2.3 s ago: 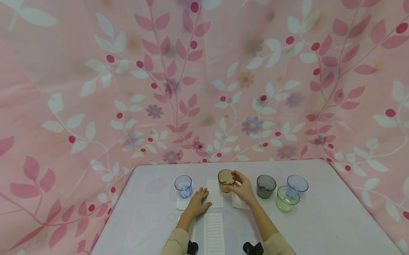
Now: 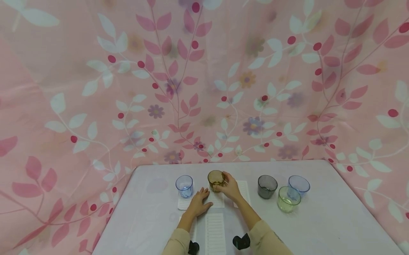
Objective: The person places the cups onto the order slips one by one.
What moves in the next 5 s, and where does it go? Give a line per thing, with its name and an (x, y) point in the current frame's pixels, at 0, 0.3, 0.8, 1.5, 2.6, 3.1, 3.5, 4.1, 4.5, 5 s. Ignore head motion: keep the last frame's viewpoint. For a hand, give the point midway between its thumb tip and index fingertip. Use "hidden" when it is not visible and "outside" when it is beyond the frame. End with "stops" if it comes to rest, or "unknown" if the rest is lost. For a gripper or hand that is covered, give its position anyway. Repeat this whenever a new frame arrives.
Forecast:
right hand: (217, 180) (216, 180) (216, 181) (215, 181) (217, 182) (218, 184) (227, 187) (258, 191) (279, 193) (299, 193)

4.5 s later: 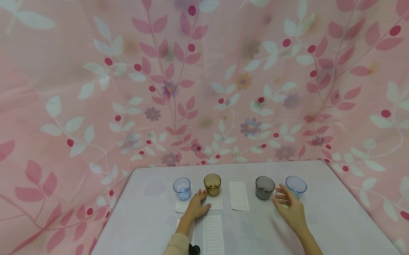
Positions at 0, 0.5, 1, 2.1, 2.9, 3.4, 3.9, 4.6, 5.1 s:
left hand: (207, 200) (210, 199) (225, 200) (231, 202) (233, 202) stops
right hand: (276, 193) (296, 193) (296, 196) (289, 199) (288, 199) (286, 200) (286, 200) (285, 200) (283, 198)

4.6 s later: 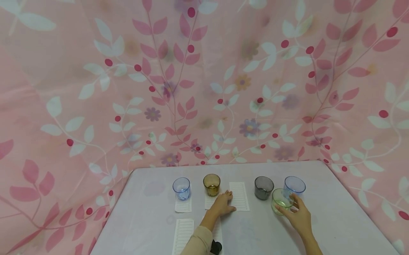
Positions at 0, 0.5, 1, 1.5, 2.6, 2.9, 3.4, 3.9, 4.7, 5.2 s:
light green glass cup: (282, 200) (280, 198) (275, 198) (266, 195) (245, 186) (242, 184) (240, 184) (241, 182) (242, 185) (240, 187)
right hand: (284, 200) (282, 198) (277, 196) (268, 194) (246, 186) (244, 184) (241, 183) (243, 182) (243, 185) (242, 186)

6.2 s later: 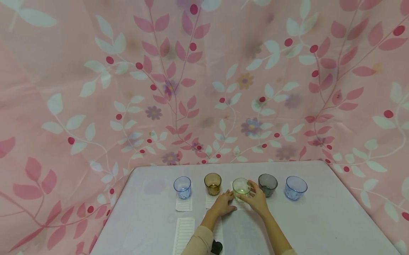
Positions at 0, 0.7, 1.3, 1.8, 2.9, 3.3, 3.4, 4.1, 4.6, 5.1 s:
left hand: (235, 203) (236, 203) (236, 204) (235, 203) (209, 217) (185, 229) (182, 230) (181, 238) (177, 238) (176, 239)
right hand: (243, 188) (243, 188) (243, 187) (250, 190) (279, 190) (275, 187) (274, 186) (271, 184) stops

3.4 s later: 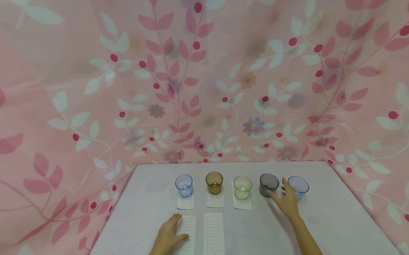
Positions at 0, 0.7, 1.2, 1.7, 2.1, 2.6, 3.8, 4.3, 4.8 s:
dark gray glass cup: (269, 184) (269, 184) (269, 185) (269, 185) (269, 184) (270, 187) (264, 196) (255, 199) (242, 200)
left hand: (184, 228) (182, 236) (179, 236) stops
right hand: (276, 186) (272, 184) (272, 184) (272, 184) (271, 183) (272, 186) (267, 197) (258, 198) (245, 198)

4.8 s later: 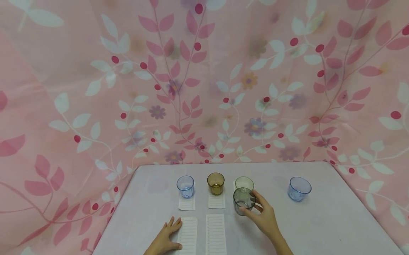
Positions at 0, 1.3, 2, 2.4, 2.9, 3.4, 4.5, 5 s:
dark gray glass cup: (244, 201) (223, 204) (212, 209) (206, 211) (198, 214) (192, 217) (186, 220) (186, 217)
right hand: (246, 199) (224, 203) (213, 208) (207, 211) (199, 214) (192, 216) (185, 220) (187, 217)

